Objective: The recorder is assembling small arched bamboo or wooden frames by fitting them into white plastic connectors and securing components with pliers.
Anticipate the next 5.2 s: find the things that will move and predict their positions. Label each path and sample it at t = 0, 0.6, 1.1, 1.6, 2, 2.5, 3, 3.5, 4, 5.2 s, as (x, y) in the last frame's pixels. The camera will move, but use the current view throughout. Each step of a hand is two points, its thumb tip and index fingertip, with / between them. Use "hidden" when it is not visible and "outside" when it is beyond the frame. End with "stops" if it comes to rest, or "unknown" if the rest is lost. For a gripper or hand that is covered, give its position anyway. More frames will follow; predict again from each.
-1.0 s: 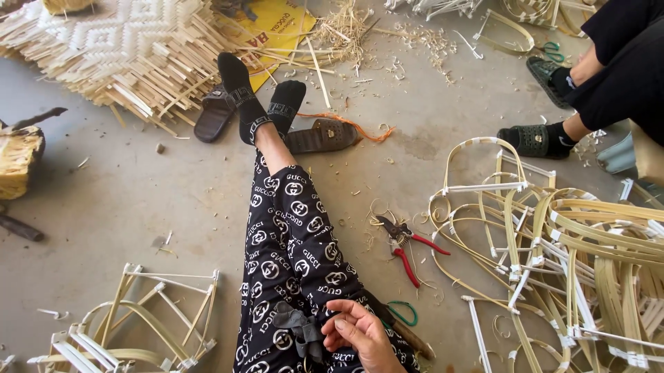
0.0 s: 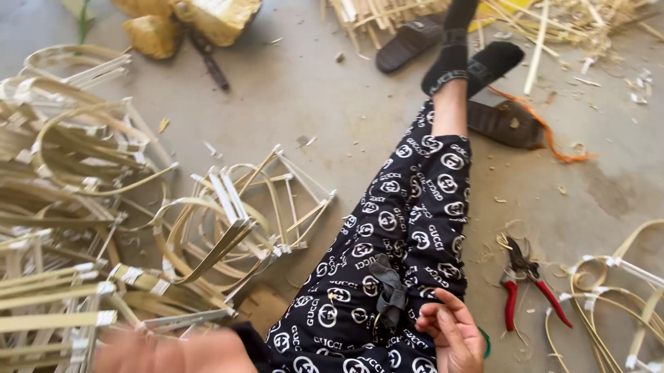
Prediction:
red-handled pruning shears: (525, 278) (525, 278) (525, 278) (525, 278) (525, 275) (510, 327) (460, 316) (438, 327) (434, 325) (495, 295)
pair of arched bamboo frames: (211, 223) (142, 176) (296, 183) (328, 238) (358, 291) (416, 340) (416, 343) (398, 337) (391, 341) (428, 329)
pair of arched bamboo frames: (228, 218) (170, 172) (375, 225) (404, 190) stops
left hand: (244, 322)/(215, 284) (164, 222)/(153, 210) (290, 218)/(282, 217) (258, 163)/(259, 171) (402, 277)/(414, 271) (415, 303)/(426, 298) (411, 307)/(420, 302) (398, 303)/(413, 296) (391, 308)/(407, 305) (423, 279)/(438, 271)
right hand: (445, 314)/(439, 293) (451, 301)/(446, 280) (536, 334)/(543, 319) (472, 351)/(487, 332) (509, 292)/(549, 272) (490, 339)/(512, 302) (506, 317)/(520, 292) (442, 352)/(449, 292) (422, 326)/(438, 288) (470, 300)/(489, 275)

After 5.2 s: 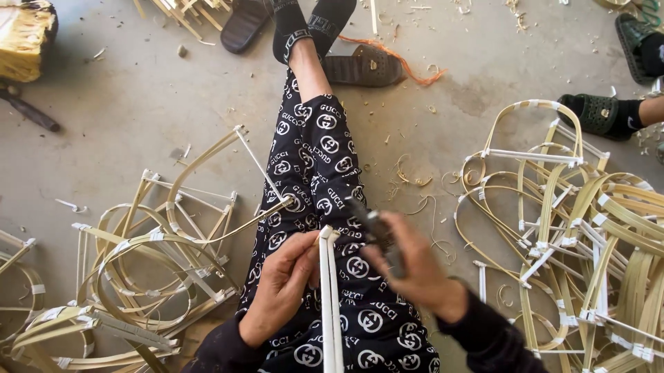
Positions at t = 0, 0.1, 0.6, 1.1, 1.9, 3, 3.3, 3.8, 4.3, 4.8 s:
red-handled pruning shears: (381, 236) (438, 222) (371, 260) (360, 271) (336, 241) (328, 204) (328, 204) (328, 204) (348, 207) (452, 234)
pair of arched bamboo frames: (330, 300) (328, 303) (337, 308) (307, 316) (288, 308) (338, 259) (406, 219) hidden hidden hidden
pair of arched bamboo frames: (223, 186) (223, 186) (223, 186) (223, 186) (223, 186) (223, 186) (223, 186) (220, 174) (168, 293) (298, 317)
left hand: (317, 252)/(329, 236) (314, 258)/(325, 240) (317, 275)/(324, 256) (306, 283)/(317, 259) (278, 267)/(289, 247) (316, 277)/(306, 209) (276, 219)/(271, 186) (242, 196)/(241, 177) (155, 221)/(171, 208) (302, 279)/(314, 262)
right hand: (367, 248)/(375, 218) (402, 228)/(414, 196) (388, 242)/(381, 211) (364, 283)/(357, 235) (331, 246)/(342, 236) (362, 245)/(348, 231) (424, 227)/(413, 222) (431, 234)/(429, 212) (347, 245)/(355, 185) (408, 240)/(416, 211)

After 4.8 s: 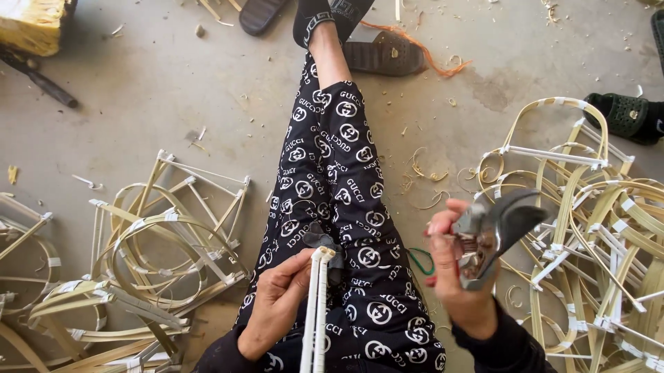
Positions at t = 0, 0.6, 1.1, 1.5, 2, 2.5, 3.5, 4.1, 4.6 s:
red-handled pruning shears: (482, 238) (392, 268) (366, 269) (529, 251) (376, 264) (358, 282) (343, 208) (366, 213) (366, 213)
pair of arched bamboo frames: (316, 309) (306, 256) (356, 304) (347, 317) (342, 318) (315, 324) (204, 272) (366, 250) (377, 240)
left hand: (315, 269)/(327, 254) (228, 227)/(218, 184) (343, 256)/(349, 237) (332, 271)/(342, 250) (331, 277)/(338, 266) (314, 286)/(325, 270) (225, 202)/(230, 183) (348, 300)/(316, 208) (339, 281)/(315, 202)
right hand: (428, 240)/(440, 211) (372, 301)/(351, 255) (337, 286)/(334, 276) (468, 239)/(497, 203) (383, 266)/(380, 231) (369, 294)/(355, 248) (345, 264)/(353, 201) (381, 239)/(365, 223) (402, 240)/(380, 219)

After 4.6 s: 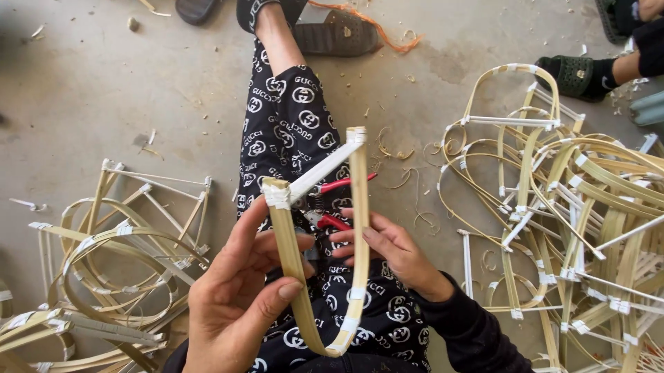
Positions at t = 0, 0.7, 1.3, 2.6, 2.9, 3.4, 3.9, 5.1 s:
red-handled pruning shears: (327, 202) (327, 202) (317, 207) (366, 254) (394, 255) (329, 287) (327, 279) (328, 250)
pair of arched bamboo frames: hidden hidden outside (297, 312) (304, 316) (297, 327) (295, 329) (297, 306)
left hand: (296, 282)/(265, 201) (198, 211)/(198, 195) outside (291, 274)/(308, 255) (292, 276)/(309, 266) (293, 289)/(309, 273) (293, 288)/(309, 275) (292, 263)/(298, 244)
right hand: (369, 228)/(346, 208) (454, 229)/(447, 210) (320, 238)/(324, 177) (368, 257)/(361, 210) (365, 260)/(371, 209) (341, 297)/(324, 244) (330, 284)/(323, 257) (310, 269)/(306, 233)

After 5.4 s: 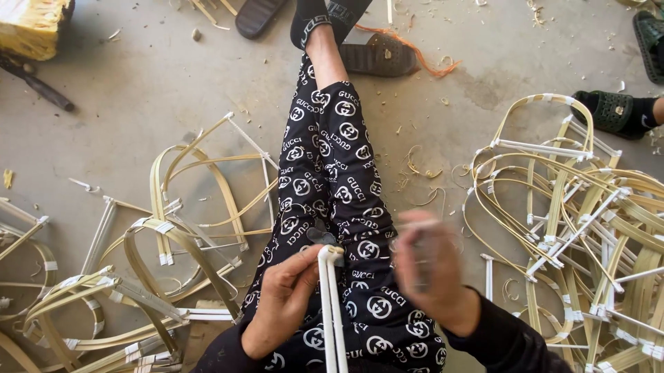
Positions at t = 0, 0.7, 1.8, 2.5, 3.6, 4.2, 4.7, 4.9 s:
red-handled pruning shears: (423, 257) (357, 281) (348, 211) (348, 211) (348, 211) (348, 211) (390, 221) (463, 247)
pair of arched bamboo frames: (332, 309) (320, 317) (311, 220) (567, 176) hidden hidden hidden hidden
pair of arched bamboo frames: (213, 171) (213, 171) (213, 171) (213, 171) (309, 221) (246, 289) (325, 314) (328, 319)
left hand: (321, 266)/(330, 246) (317, 280)/(331, 260) (231, 210)/(240, 185) (249, 200)/(238, 180) (238, 211)/(261, 181) (278, 224)/(288, 204) (315, 272)/(329, 258) (319, 275)/(332, 261)
right hand: (416, 233)/(431, 207) (363, 289)/(353, 240) (403, 232)/(366, 211) (586, 232)/(585, 216) (370, 310)/(363, 286) (328, 312)/(324, 267) (376, 230)/(387, 201) (430, 233)/(455, 204)

